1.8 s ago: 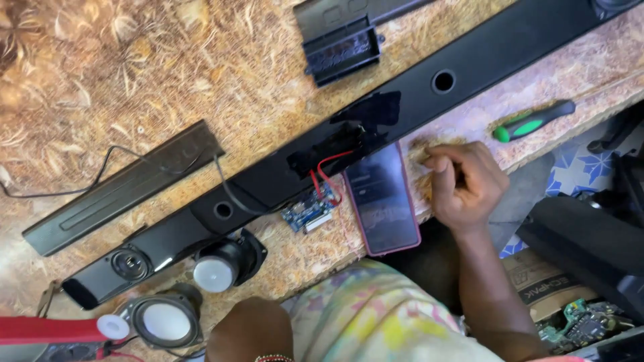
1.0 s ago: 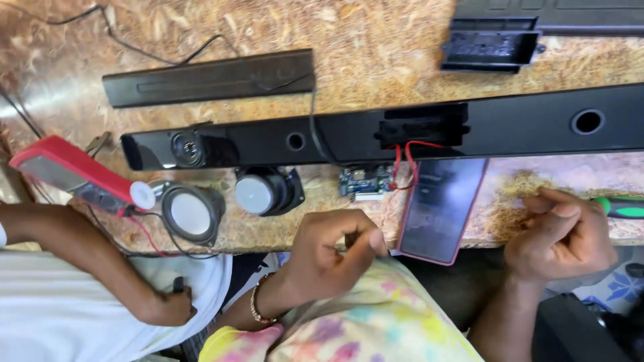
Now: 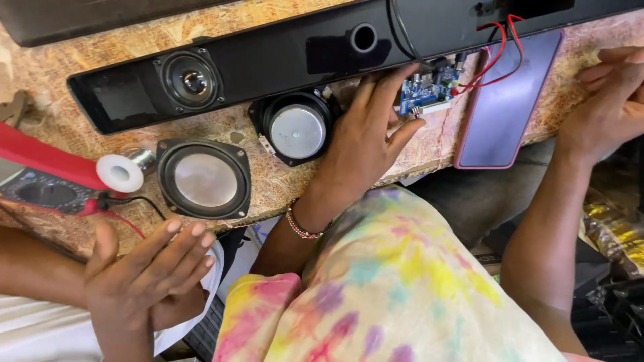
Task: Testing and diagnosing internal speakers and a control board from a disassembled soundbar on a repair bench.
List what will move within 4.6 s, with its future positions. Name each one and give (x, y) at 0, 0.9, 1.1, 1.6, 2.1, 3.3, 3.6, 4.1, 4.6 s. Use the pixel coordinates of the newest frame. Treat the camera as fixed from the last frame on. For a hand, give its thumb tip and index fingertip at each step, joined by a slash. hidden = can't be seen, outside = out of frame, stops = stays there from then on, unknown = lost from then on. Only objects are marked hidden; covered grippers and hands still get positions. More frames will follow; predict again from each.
blue circuit board with attached wires: (429, 90) (432, 86) (437, 85) (429, 104) (430, 98) stops
left hand: (422, 126)/(412, 66) (414, 102)/(424, 62) (418, 101)/(433, 63) (425, 123)/(441, 92) (427, 105)/(438, 99) (419, 86)/(441, 77) (419, 89)/(440, 78) (418, 93)/(439, 83) (417, 92)/(440, 77)
right hand: (639, 61)/(606, 62) (529, 82)/(517, 61) (508, 72)/(501, 66) (503, 76)/(491, 68) (487, 85)/(486, 63) (474, 91)/(476, 70) stops

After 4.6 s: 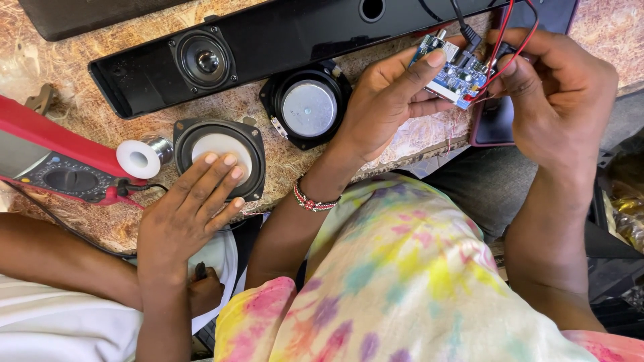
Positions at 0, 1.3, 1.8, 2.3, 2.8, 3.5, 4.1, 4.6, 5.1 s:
blue circuit board with attached wires: (451, 70) (453, 67) (456, 57) (455, 55) (455, 56) (456, 57) (455, 65) (436, 79) (388, 128)
left hand: (436, 59)/(457, 47) (445, 59)/(459, 45) (459, 59)/(474, 34) (460, 60)/(474, 29) (461, 61)/(476, 30) (458, 58)/(474, 33) (454, 62)/(456, 46) (435, 70)/(413, 91) (383, 107)/(378, 130)
right hand: (499, 57)/(500, 34) outside/(544, 296) (452, 143)/(469, 71) (452, 144)/(467, 71) (449, 147)/(467, 72) (479, 152)/(491, 83) outside/(635, 91) outside/(631, 72) outside/(636, 80)

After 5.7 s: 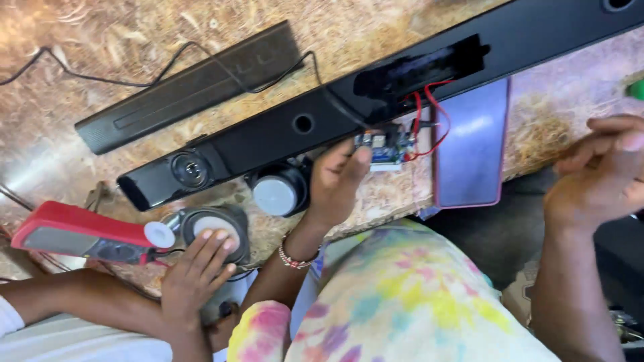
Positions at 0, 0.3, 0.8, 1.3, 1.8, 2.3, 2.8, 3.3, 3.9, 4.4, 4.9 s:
blue circuit board with attached wires: (384, 147) (380, 151) (384, 151) (381, 150) (376, 155) (371, 154) (371, 154) (370, 156) (367, 162) stops
left hand: (362, 156)/(368, 157) (356, 157)/(377, 133) (360, 162)/(381, 128) (357, 160)/(378, 127) (352, 165)/(377, 132) (352, 169)/(376, 132) (353, 169)/(376, 134) (350, 170)/(374, 134) (339, 171)/(370, 132) (337, 169)/(369, 133) (355, 178)/(371, 133)
right hand: (608, 144)/(580, 133) (410, 203)/(420, 169) (379, 203)/(394, 161) (376, 203)/(389, 160) (368, 203)/(389, 157) (358, 207)/(381, 154) (362, 212)/(387, 155) (364, 217)/(386, 158) (385, 209)/(385, 164) outside (392, 253)/(396, 189)

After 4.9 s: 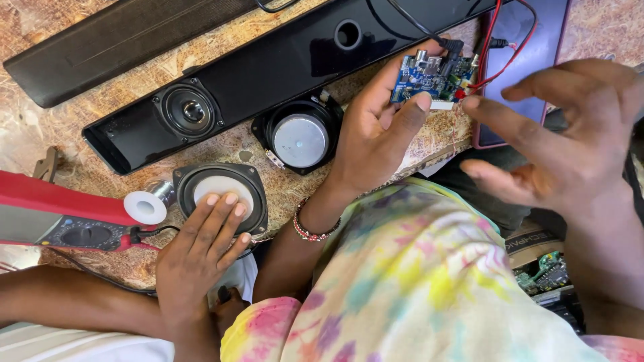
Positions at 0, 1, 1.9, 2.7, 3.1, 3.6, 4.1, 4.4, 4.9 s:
left hand: (428, 96)/(435, 46) (428, 100)/(433, 46) (429, 100)/(434, 43) (423, 99)/(433, 54) (425, 104)/(435, 55) (432, 92)/(434, 31) (430, 110)/(442, 59) (431, 109)/(436, 59) (431, 108)/(437, 53)
right hand: (473, 184)/(471, 110) (438, 160)/(444, 93) (466, 171)/(451, 90) (493, 131)/(513, 86) (483, 125)/(488, 83) (486, 104)/(484, 106) (473, 137)/(489, 73) (478, 130)/(489, 74) (459, 111)/(473, 71)

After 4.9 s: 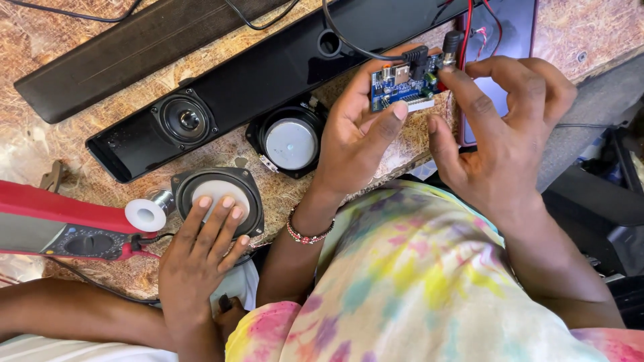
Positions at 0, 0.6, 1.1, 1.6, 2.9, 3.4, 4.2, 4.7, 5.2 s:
left hand: (406, 106)/(411, 56) (400, 105)/(407, 59) (401, 106)/(409, 60) (400, 103)/(407, 61) (388, 100)/(405, 63) (391, 100)/(406, 64) (384, 98)/(398, 63) stops
right hand: (434, 108)/(445, 71) (432, 107)/(438, 73) (424, 111)/(442, 74) (465, 184)/(468, 127) (419, 120)/(444, 76) (420, 118)/(437, 77) (507, 113)/(521, 118) (501, 130)/(503, 121) (440, 136)/(450, 81)

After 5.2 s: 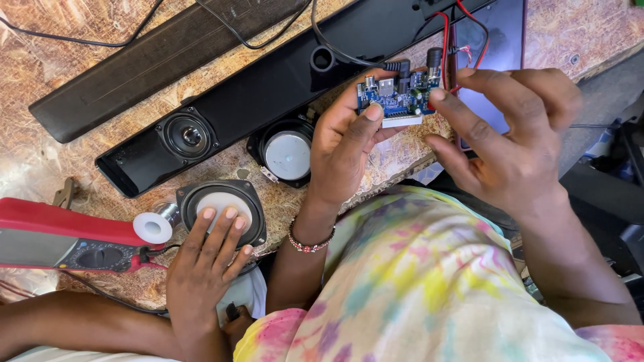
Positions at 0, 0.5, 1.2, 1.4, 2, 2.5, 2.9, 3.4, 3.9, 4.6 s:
blue circuit board with attached wires: (397, 98) (394, 98) (394, 97) (395, 97) (398, 100) (398, 97) (403, 98) (407, 101) (416, 100) (427, 103)
left hand: (376, 110)/(392, 75) (375, 110)/(392, 75) (374, 110)/(391, 74) (377, 111)/(392, 76) (381, 112)/(395, 76) (373, 108)/(385, 68) (382, 107)/(399, 71) (386, 112)/(400, 76) (383, 112)/(404, 76) (392, 125)/(414, 78)
right hand: (431, 143)/(438, 90) (421, 133)/(429, 88) (429, 140)/(436, 90) (489, 116)/(479, 97) (451, 107)/(439, 92) (472, 110)/(487, 92) (454, 95)/(436, 120) (454, 94)/(439, 101) (463, 89)/(452, 95) (479, 90)/(464, 97)

